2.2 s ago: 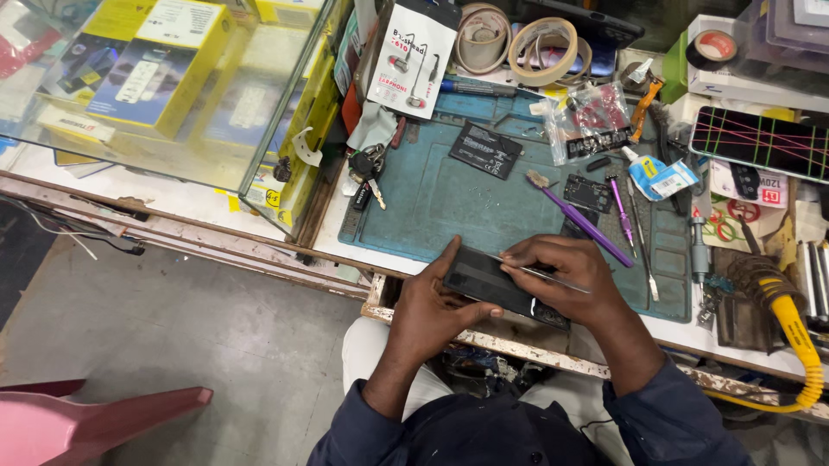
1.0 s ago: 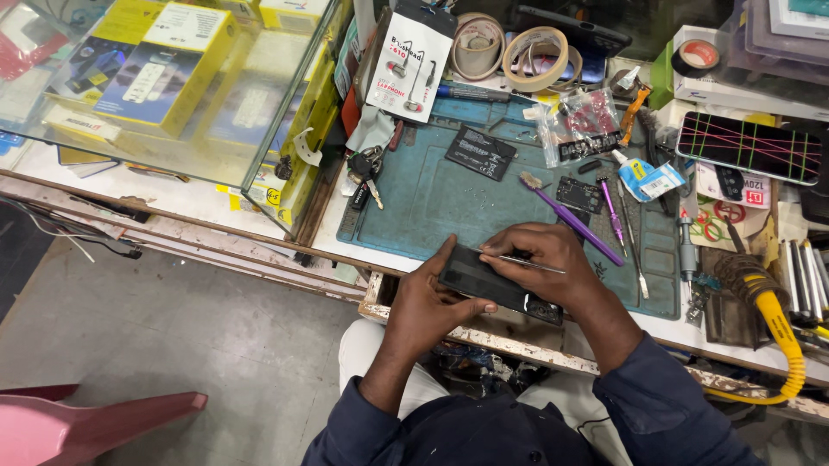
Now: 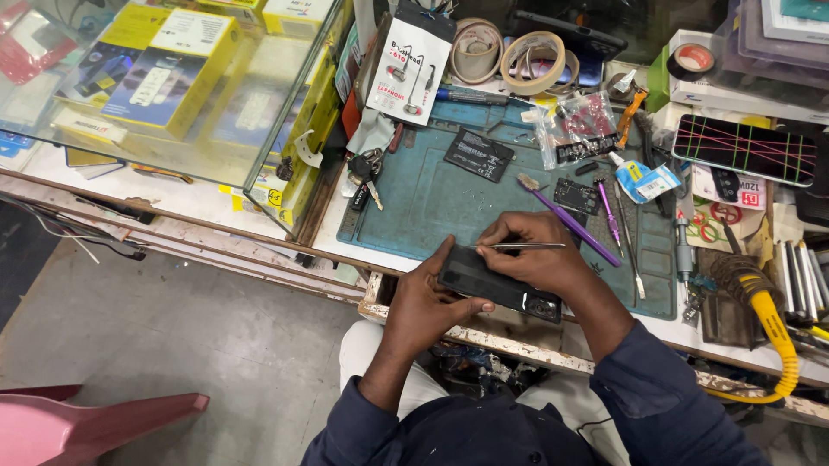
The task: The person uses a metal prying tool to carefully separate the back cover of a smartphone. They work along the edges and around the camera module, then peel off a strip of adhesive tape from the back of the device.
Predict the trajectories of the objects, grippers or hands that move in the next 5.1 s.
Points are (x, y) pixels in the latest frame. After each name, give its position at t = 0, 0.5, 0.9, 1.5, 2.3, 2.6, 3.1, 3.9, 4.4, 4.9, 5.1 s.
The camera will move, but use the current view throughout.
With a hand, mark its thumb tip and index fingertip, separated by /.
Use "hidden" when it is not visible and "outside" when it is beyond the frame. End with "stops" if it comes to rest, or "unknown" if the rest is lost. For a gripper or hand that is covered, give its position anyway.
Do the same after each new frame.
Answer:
perforated silver tweezers: (517, 246) (510, 256) (518, 244) (511, 251) (518, 243) (513, 248) (505, 254) (506, 245) (515, 231) (582, 233) (559, 239)
left hand: (487, 307)/(448, 240) (488, 301)/(445, 241) (490, 301)/(445, 242) (487, 299)/(447, 241) (489, 301)/(448, 241) (487, 300)/(448, 241) (488, 300)/(450, 241) (488, 301)/(447, 242) (489, 302)/(447, 239) (458, 275)/(453, 245) (445, 285)/(458, 248)
right hand: (485, 254)/(492, 248) (479, 257)/(485, 249) (483, 249)/(487, 247) (480, 253)/(483, 246) (480, 247)/(486, 243) (481, 253)/(484, 248) (474, 256)/(477, 248) (473, 254)/(479, 250) (479, 247)/(485, 236) (536, 227)/(533, 209) (571, 246)/(560, 201)

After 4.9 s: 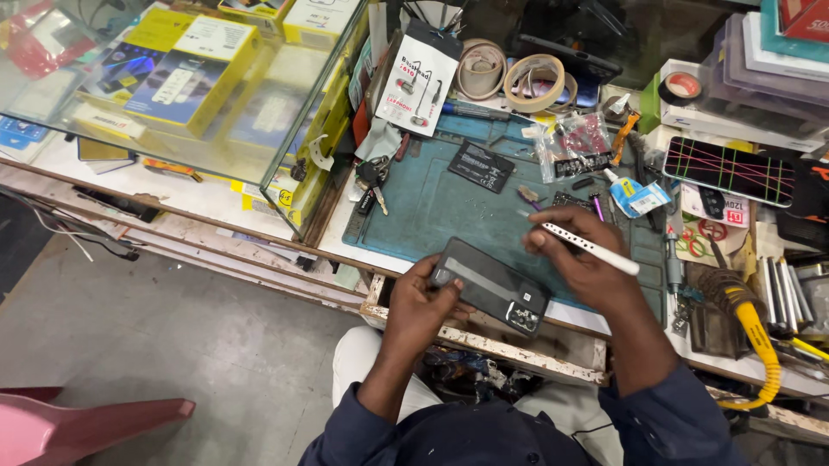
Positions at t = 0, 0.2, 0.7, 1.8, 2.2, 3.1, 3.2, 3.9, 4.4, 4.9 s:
dark grey smartphone: (490, 287) (491, 301) (491, 352) (503, 378) (510, 382) (525, 383) (525, 382) (524, 381) (503, 396) (499, 400)
perforated silver tweezers: (582, 243) (560, 249) (546, 304) (548, 304) (556, 302) (582, 308) (585, 305) (593, 322) (599, 335) (597, 344)
left hand: (461, 281)/(457, 252) (448, 290)/(462, 255) (449, 323)/(480, 277) (469, 336)/(507, 305) (487, 336)/(517, 310) (515, 336)/(534, 325) (517, 335)/(535, 327) (529, 329)/(544, 330) (529, 348)/(541, 352) (527, 355)/(542, 357)
right hand: (537, 236)/(535, 220) (571, 256)/(562, 212) (534, 314)/(526, 293) (541, 317)/(528, 304) (557, 311)/(543, 299) (581, 318)/(560, 296) (569, 318)/(570, 296) (600, 318)/(589, 302) (595, 349)/(586, 330) (592, 360)/(585, 339)

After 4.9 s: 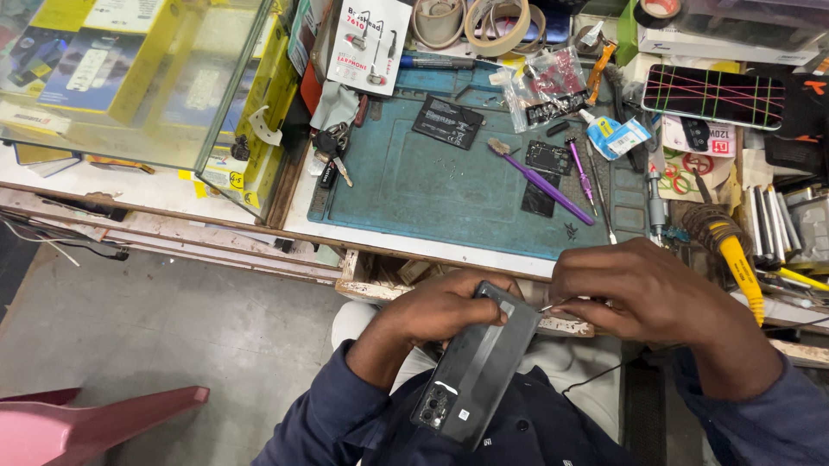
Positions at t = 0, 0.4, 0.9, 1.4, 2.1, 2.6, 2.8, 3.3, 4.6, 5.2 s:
perforated silver tweezers: (570, 299) (567, 298) (574, 300) (572, 305) (582, 298) (573, 301) (571, 303) (571, 314) stops
left hand: (501, 317)/(517, 317) (502, 322)/(517, 321) (503, 325)/(516, 323) (500, 323)/(524, 321) (499, 319)/(525, 316) (498, 321)/(524, 318) (495, 323)/(525, 319) (499, 332)/(531, 329) (513, 340)/(535, 338) (516, 340)/(534, 338)
right hand: (566, 316)/(557, 296) (580, 321)/(556, 301) (566, 321)/(564, 295) (567, 318)/(561, 307) (575, 317)/(572, 292) (579, 315)/(572, 297) (582, 316)/(566, 302) (576, 329)/(564, 304) (570, 332)/(558, 310) (575, 338)/(572, 320)

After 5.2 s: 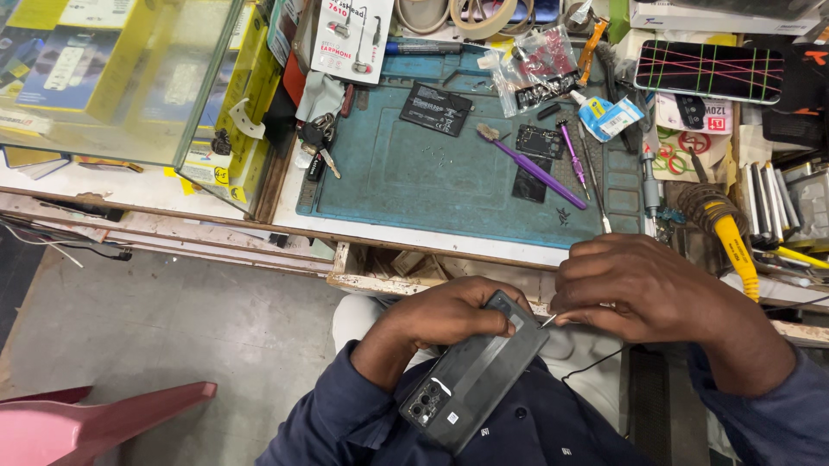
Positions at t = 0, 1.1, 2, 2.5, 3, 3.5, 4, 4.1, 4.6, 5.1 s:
dark grey smartphone: (474, 371) (475, 373) (474, 373) (475, 375) (475, 372) (462, 370) (454, 368) (453, 368) (454, 357) (432, 338)
perforated silver tweezers: (570, 308) (568, 310) (567, 310) (568, 310) (570, 306) hidden hidden hidden hidden (603, 215)
left hand: (511, 332)/(530, 329) (509, 332)/(528, 330) (510, 332)/(528, 329) (511, 334)/(527, 332) (511, 333)/(528, 330) (489, 324)/(508, 320) (478, 320)/(497, 312) (477, 320)/(496, 312) (475, 311)/(485, 304) (446, 301)/(451, 285)
right hand: (569, 329)/(566, 310) (567, 324)/(556, 310) (562, 322)/(557, 314) (569, 332)/(561, 312) (565, 325)/(558, 312) (574, 258)/(573, 255) (596, 216)/(601, 214) (593, 218)/(599, 215) (585, 229)/(596, 222) (582, 222)/(592, 214)

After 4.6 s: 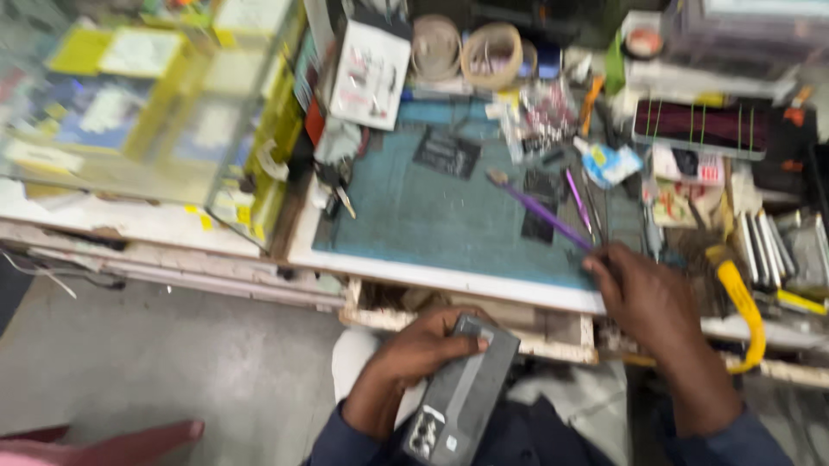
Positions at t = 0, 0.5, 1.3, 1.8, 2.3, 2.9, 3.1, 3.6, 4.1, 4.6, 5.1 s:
dark grey smartphone: (462, 391) (441, 372) (450, 342) (443, 333) (455, 369) (453, 368) (451, 366) (441, 326) (451, 309) (445, 303) (442, 302)
perforated silver tweezers: hidden (603, 253) (591, 254) (615, 242) (544, 226) (556, 194) (551, 189) stops
thin double-ended metal prying tool: (598, 217) (598, 217) (598, 217) (598, 217) (598, 217) (598, 217) (598, 217) (603, 210) (653, 203) (572, 265) (548, 252)
left hand: (484, 345)/(493, 338) (455, 334)/(459, 318) (456, 300)/(463, 296) (449, 287)/(445, 305) (443, 320)/(458, 318) (451, 332)/(461, 318) (458, 348)/(452, 305) (444, 307)/(442, 244) (454, 290)/(456, 251) (447, 278)/(451, 245) (443, 274)/(451, 248)
right hand: (587, 266)/(596, 259) (583, 259)/(592, 252) (590, 263)/(582, 233) (600, 245)/(601, 235) (556, 246)/(560, 239) (575, 209)/(584, 206) (602, 205)/(612, 197) (599, 216)/(612, 211) (646, 169)/(639, 160) (533, 255)/(525, 230) (505, 255)/(501, 248)

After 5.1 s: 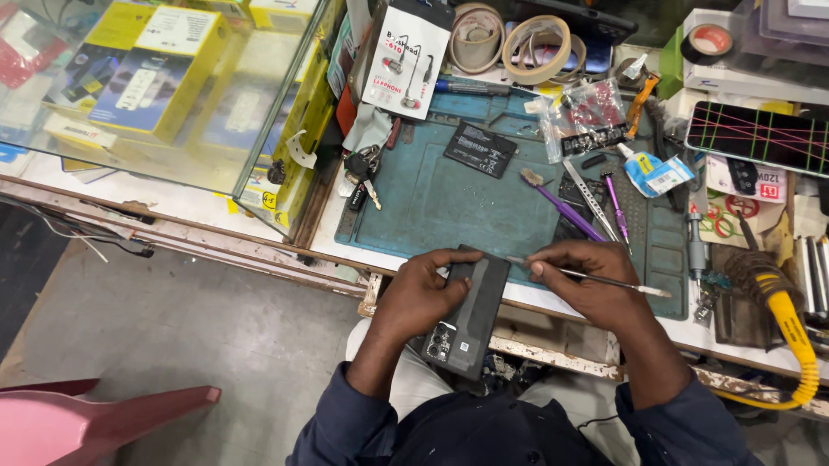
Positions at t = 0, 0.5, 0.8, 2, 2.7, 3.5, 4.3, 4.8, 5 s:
thin double-ended metal prying tool: (587, 276) (585, 272) (583, 271) (587, 271) (586, 271) (582, 269) (581, 276) (591, 285) (626, 276)
left hand: (469, 284)/(480, 256) (469, 283)/(478, 258) (470, 282)/(481, 256) (471, 281)/(480, 256) (471, 284)/(481, 258) (470, 284)/(480, 257) (467, 285)/(479, 258) (468, 288)/(481, 257) (464, 291)/(464, 238)
right hand: (537, 267)/(533, 260) (536, 268)/(533, 261) (533, 268)/(531, 259) (530, 266)/(530, 260) (527, 266)/(527, 260) (524, 265)/(524, 259) (523, 268)/(523, 262) (532, 263)/(532, 250) (571, 254)/(572, 243)

